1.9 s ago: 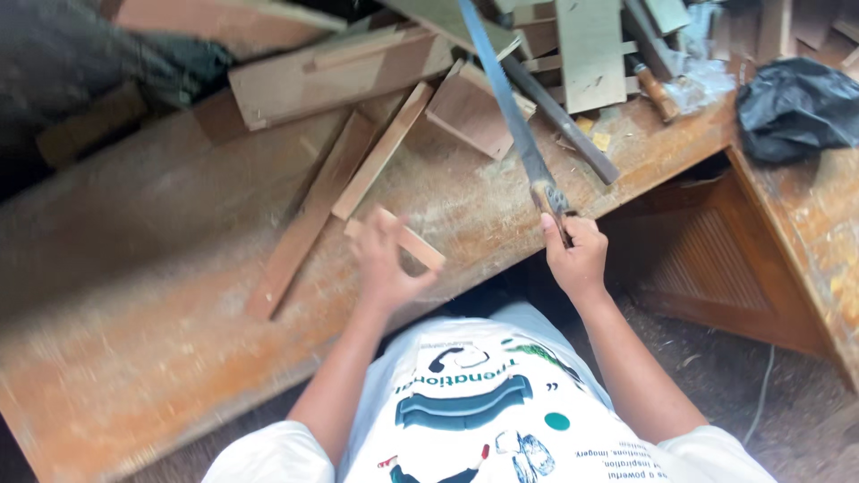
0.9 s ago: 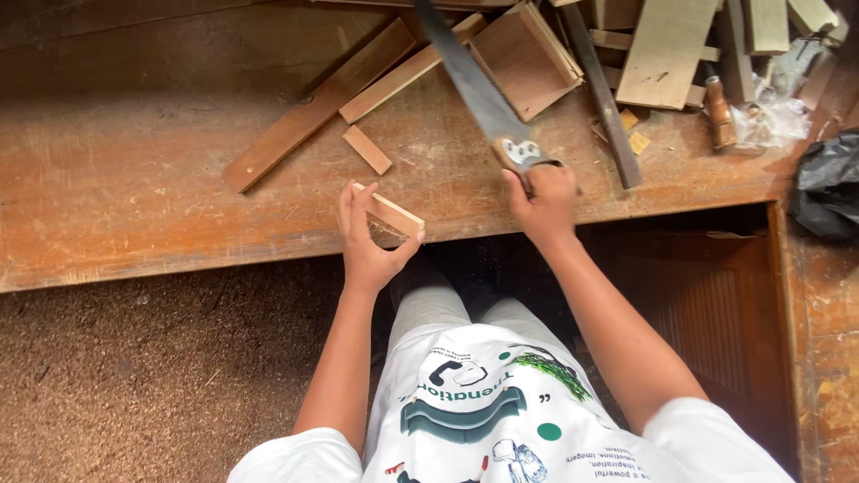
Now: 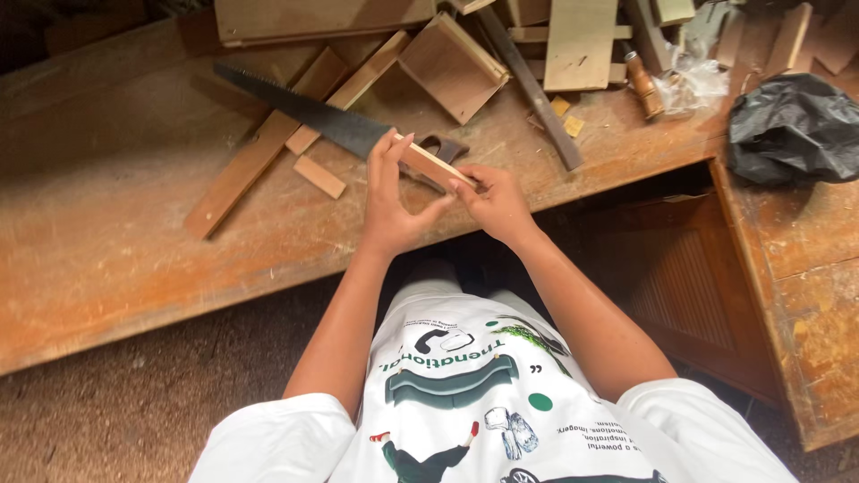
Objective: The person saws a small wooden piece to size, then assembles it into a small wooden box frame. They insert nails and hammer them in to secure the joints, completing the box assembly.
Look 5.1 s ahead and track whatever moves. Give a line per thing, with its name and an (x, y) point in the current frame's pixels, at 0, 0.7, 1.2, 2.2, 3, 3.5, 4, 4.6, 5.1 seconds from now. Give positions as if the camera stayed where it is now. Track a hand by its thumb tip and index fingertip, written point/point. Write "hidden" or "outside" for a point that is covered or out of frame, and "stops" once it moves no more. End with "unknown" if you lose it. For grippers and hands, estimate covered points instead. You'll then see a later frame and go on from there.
small cut wooden side piece: (432, 165) (475, 79) (466, 118) (467, 118) (476, 118) (478, 128) (446, 110) (468, 130) (468, 130)
small wooden box frame: (452, 68) (483, 79) (477, 85) (475, 88) (477, 85) (480, 95) (458, 84) (474, 92) (474, 92)
clear plastic bag of nails: (693, 78) (693, 78) (693, 78) (693, 78) (693, 78) (693, 78) (693, 78) (738, 57) (749, 61)
left hand: (445, 200)/(406, 139) (422, 87)/(425, 71) (418, 104)/(426, 83) (433, 104)/(434, 89) (461, 127)/(473, 104) (474, 129)/(490, 107) (514, 125)/(530, 96) (697, 98)/(710, 88) (747, 89)/(752, 75)
right hand: (453, 187)/(452, 176) (488, 103)/(492, 85) (491, 122)/(493, 105) (500, 130)/(507, 117) (499, 134)/(509, 115) (627, 157)/(646, 139) (688, 138)/(692, 138) (730, 88)/(762, 67) (778, 72)/(784, 70)

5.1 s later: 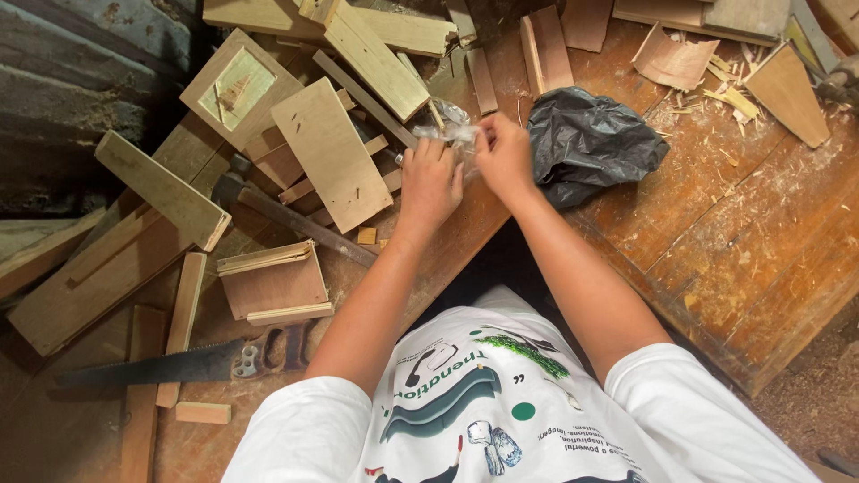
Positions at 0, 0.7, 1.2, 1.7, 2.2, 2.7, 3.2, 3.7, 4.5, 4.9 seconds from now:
small cut wooden side piece: (290, 315) (290, 315) (290, 315) (290, 315) (290, 315) (290, 315) (290, 315) (276, 338) (283, 325) (283, 318)
small wooden box frame: (272, 280) (272, 280) (272, 280) (272, 280) (272, 280) (272, 280) (272, 280) (267, 299) (271, 287) (284, 286)
clear plastic bag of nails: (452, 131) (470, 139) (456, 137) (467, 137) (465, 148) (473, 151) (469, 162) stops
small nail: hidden hidden hidden hidden hidden hidden (377, 280) (299, 354) hidden hidden
left hand: (459, 168)/(453, 158) (460, 160)/(457, 135) (436, 170)/(439, 126) (455, 156)/(459, 146) (463, 163)/(454, 149) (458, 187)/(456, 174) (299, 328)/(301, 305) (223, 379)/(176, 360) (229, 371)/(202, 369) (231, 361)/(211, 354)
right hand: (476, 132)/(478, 128) (494, 135)/(493, 128) (478, 171)/(469, 113) (477, 144)/(475, 134) (479, 158)/(481, 142) (474, 180)/(474, 163) (367, 289)/(364, 283) (301, 360)/(297, 349) (286, 362)/(283, 358) (289, 352)/(287, 348)

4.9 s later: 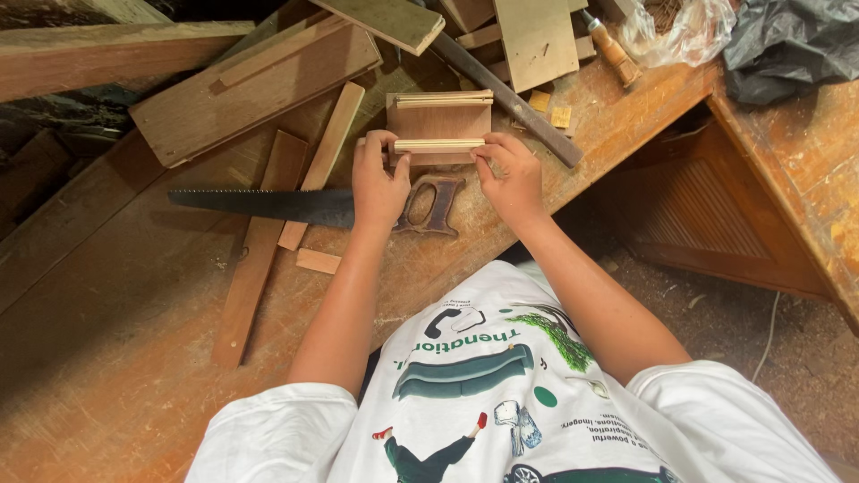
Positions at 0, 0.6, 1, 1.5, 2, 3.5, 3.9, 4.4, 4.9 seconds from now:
small wooden box frame: (439, 121) (429, 123) (420, 124) stops
left hand: (408, 157)/(395, 140) (423, 164)/(413, 146) (450, 159)/(450, 147) (450, 155)/(448, 149) (450, 157)/(448, 148) (454, 158)/(452, 147) (469, 154)/(468, 137) stops

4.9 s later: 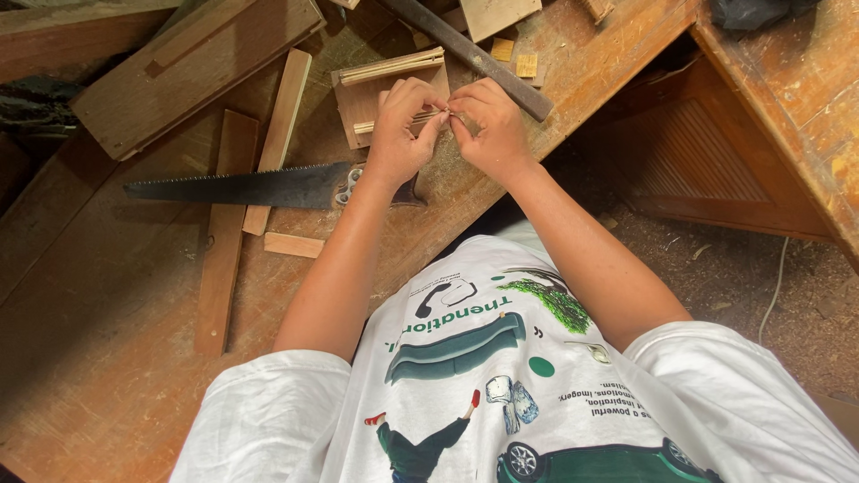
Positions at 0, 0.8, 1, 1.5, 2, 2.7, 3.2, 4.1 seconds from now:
small cut wooden side piece: (408, 121) (410, 120) (410, 119) (412, 121) (397, 119) (386, 123) (377, 126) (376, 125)
small wooden box frame: (391, 93) (392, 93) (392, 92) (392, 94) (391, 90) (380, 97) (371, 101) (369, 99)
claw hammer: (452, 40) (452, 40) (452, 40) (452, 40) (447, 34) (495, 79) (510, 158) (477, 177)
small nail: (447, 110) (447, 111) (446, 110) (446, 112) (443, 116) (434, 119) (424, 117) (420, 117)
left hand: (448, 118)/(442, 110) (444, 115)/(440, 107) (443, 115)/(440, 109) (444, 117)/(440, 111) (442, 123)/(441, 116) (434, 121)/(431, 111) (421, 120)/(419, 112) (425, 119)/(420, 112)
right hand: (452, 118)/(452, 110) (448, 124)/(450, 108) (450, 124)/(451, 109) (449, 123)/(448, 107) (493, 92)/(507, 57) (507, 151)/(519, 168) (508, 164)/(517, 194) (483, 191)/(490, 214)

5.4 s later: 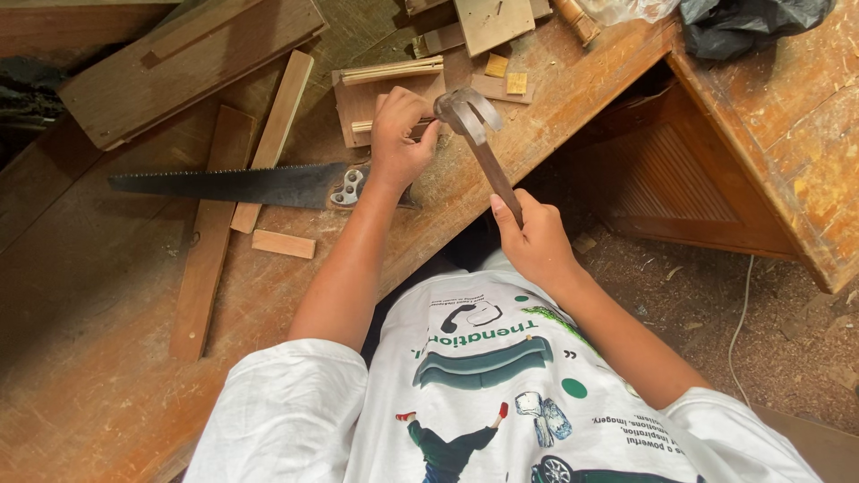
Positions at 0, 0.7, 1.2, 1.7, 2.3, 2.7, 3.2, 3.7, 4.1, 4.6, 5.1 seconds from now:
small cut wooden side piece: (395, 123) (411, 124) stops
claw hammer: (497, 178) (498, 175) (497, 183) (507, 168) (474, 103) (454, 99) (459, 95) (462, 99) (501, 146) (500, 174) (495, 186)
left hand: (439, 123)/(435, 116) (424, 131)/(420, 119) (427, 128)/(422, 116) (427, 128)/(419, 116) (427, 127)/(422, 113) (427, 132)/(421, 116) (428, 133)/(424, 117) (425, 133)/(420, 119) (425, 131)/(421, 118) (419, 128)/(417, 116) (433, 125)/(421, 115)
right hand: (493, 195)/(504, 218) (503, 200)/(501, 216) (495, 206)/(498, 220) (508, 192)/(510, 211) (436, 124)/(453, 129) (443, 113)/(450, 128) (448, 113)/(454, 127) (444, 116)/(450, 131) (492, 166)/(494, 175) (491, 186)/(503, 183) (483, 193)/(499, 184)

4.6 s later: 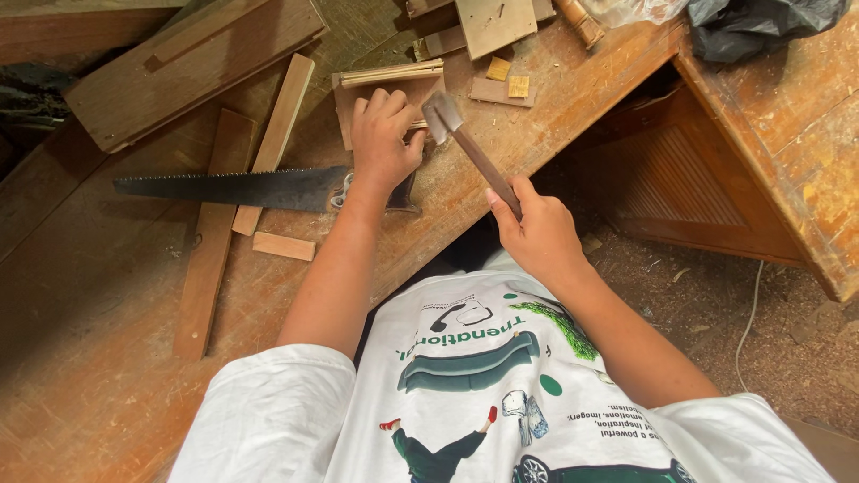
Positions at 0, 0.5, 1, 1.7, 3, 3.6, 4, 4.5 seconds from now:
right hand: (491, 195)/(504, 192) (483, 202)/(500, 193) (494, 189)/(496, 193) (497, 203)/(500, 196) (486, 210)/(492, 213) (489, 198)/(498, 200) (488, 200)/(496, 209) (487, 204)/(496, 209)

